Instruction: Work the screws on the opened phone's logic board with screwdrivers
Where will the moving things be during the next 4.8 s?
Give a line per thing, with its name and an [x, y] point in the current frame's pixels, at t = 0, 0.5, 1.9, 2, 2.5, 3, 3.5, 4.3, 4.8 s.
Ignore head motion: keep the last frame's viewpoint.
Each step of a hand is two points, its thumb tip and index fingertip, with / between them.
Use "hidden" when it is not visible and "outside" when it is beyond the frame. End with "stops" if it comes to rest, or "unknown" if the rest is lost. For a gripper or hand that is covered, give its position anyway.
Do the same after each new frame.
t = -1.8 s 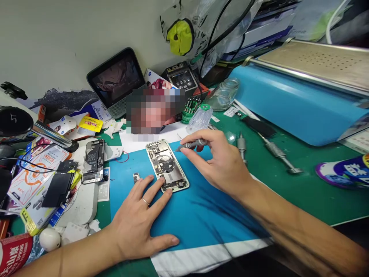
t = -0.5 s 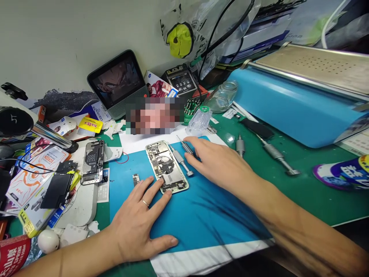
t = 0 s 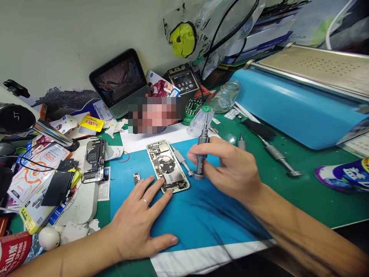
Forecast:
dark grey precision screwdriver: [202, 148] hidden [177, 175] [177, 175] [174, 176] [174, 179] [173, 181] stops

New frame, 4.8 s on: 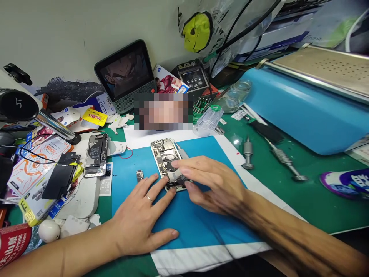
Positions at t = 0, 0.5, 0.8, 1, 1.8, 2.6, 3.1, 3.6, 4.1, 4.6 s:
dark grey precision screwdriver: [181, 179] [182, 178] [181, 179] [181, 181] [186, 174] [186, 171] [185, 169] stops
right hand: [186, 178]/[179, 175] [182, 181]/[178, 172] [181, 182]/[178, 171] [184, 180]/[178, 169] [187, 175]/[184, 161] [185, 174]/[181, 161] [184, 173]/[178, 158] stops

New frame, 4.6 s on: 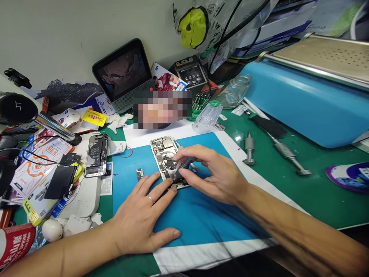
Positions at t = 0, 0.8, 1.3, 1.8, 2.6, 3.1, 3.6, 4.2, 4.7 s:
dark grey precision screwdriver: [183, 165] [182, 166] [184, 165] [185, 165] [184, 166] [185, 165] [186, 164] [188, 162] [192, 156]
left hand: [179, 236]/[179, 189] [179, 234]/[179, 190] [177, 226]/[180, 188] [175, 223]/[180, 190] [181, 233]/[177, 184] stops
right hand: [182, 169]/[177, 154] [183, 169]/[177, 154] [185, 169]/[179, 157] [185, 168]/[177, 155] [184, 169]/[178, 154] [184, 169]/[178, 154] [185, 168]/[178, 155] [187, 165]/[182, 151] [189, 163]/[190, 142]

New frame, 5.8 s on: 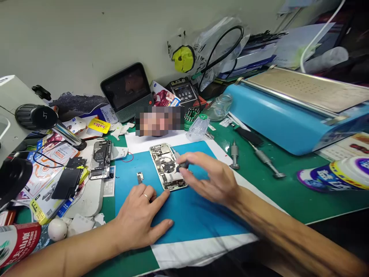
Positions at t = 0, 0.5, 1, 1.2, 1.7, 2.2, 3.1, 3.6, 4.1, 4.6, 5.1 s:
dark grey precision screwdriver: [182, 165] [182, 164] [181, 162] [181, 161] [172, 168] [171, 167] [171, 169] [171, 169] [173, 177] stops

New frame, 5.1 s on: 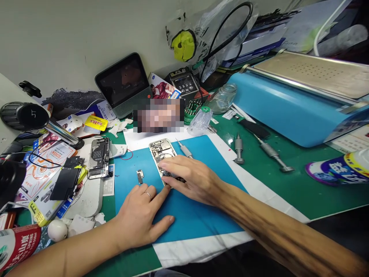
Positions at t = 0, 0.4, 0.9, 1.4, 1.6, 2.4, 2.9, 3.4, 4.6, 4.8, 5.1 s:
dark grey precision screwdriver: [172, 176] [172, 176] [175, 176] [172, 171] [173, 176] [173, 173] [170, 172] [168, 169] [175, 161] stops
left hand: [174, 218]/[170, 189] [174, 218]/[170, 190] [174, 218]/[171, 189] [175, 218]/[171, 188] [175, 218]/[171, 189] [176, 219]/[171, 188] [176, 220]/[171, 189] [176, 218]/[172, 188] [173, 221]/[174, 182] stops
right hand: [165, 177]/[160, 167] [167, 177]/[160, 166] [168, 176]/[161, 165] [170, 175]/[162, 165] [168, 179]/[162, 168] [168, 177]/[163, 165] [172, 174]/[161, 163] [167, 175]/[162, 160] [171, 168]/[169, 148] [171, 169]/[168, 149] [175, 167]/[175, 147]

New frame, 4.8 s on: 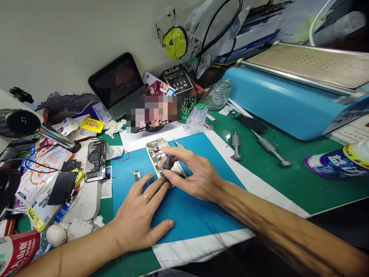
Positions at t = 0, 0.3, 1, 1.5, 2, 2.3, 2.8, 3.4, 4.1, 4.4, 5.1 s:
silver precision screwdriver: [180, 146] [180, 146] [180, 146] [180, 146] [180, 146] [180, 146] [180, 146] hidden hidden [186, 148] [241, 128]
dark grey precision screwdriver: [170, 162] [171, 163] [192, 145] [188, 144] [187, 144] [187, 141] [191, 137] [181, 142] [180, 152] [179, 157] [179, 157]
right hand: [166, 170]/[161, 150] [169, 168]/[167, 149] [184, 150]/[189, 127] [182, 147]/[180, 127] [182, 147]/[179, 128] [182, 146]/[180, 124] [184, 141]/[185, 131] [183, 145]/[182, 151] [180, 150]/[174, 153] [185, 148]/[182, 144] [217, 137]/[242, 121]

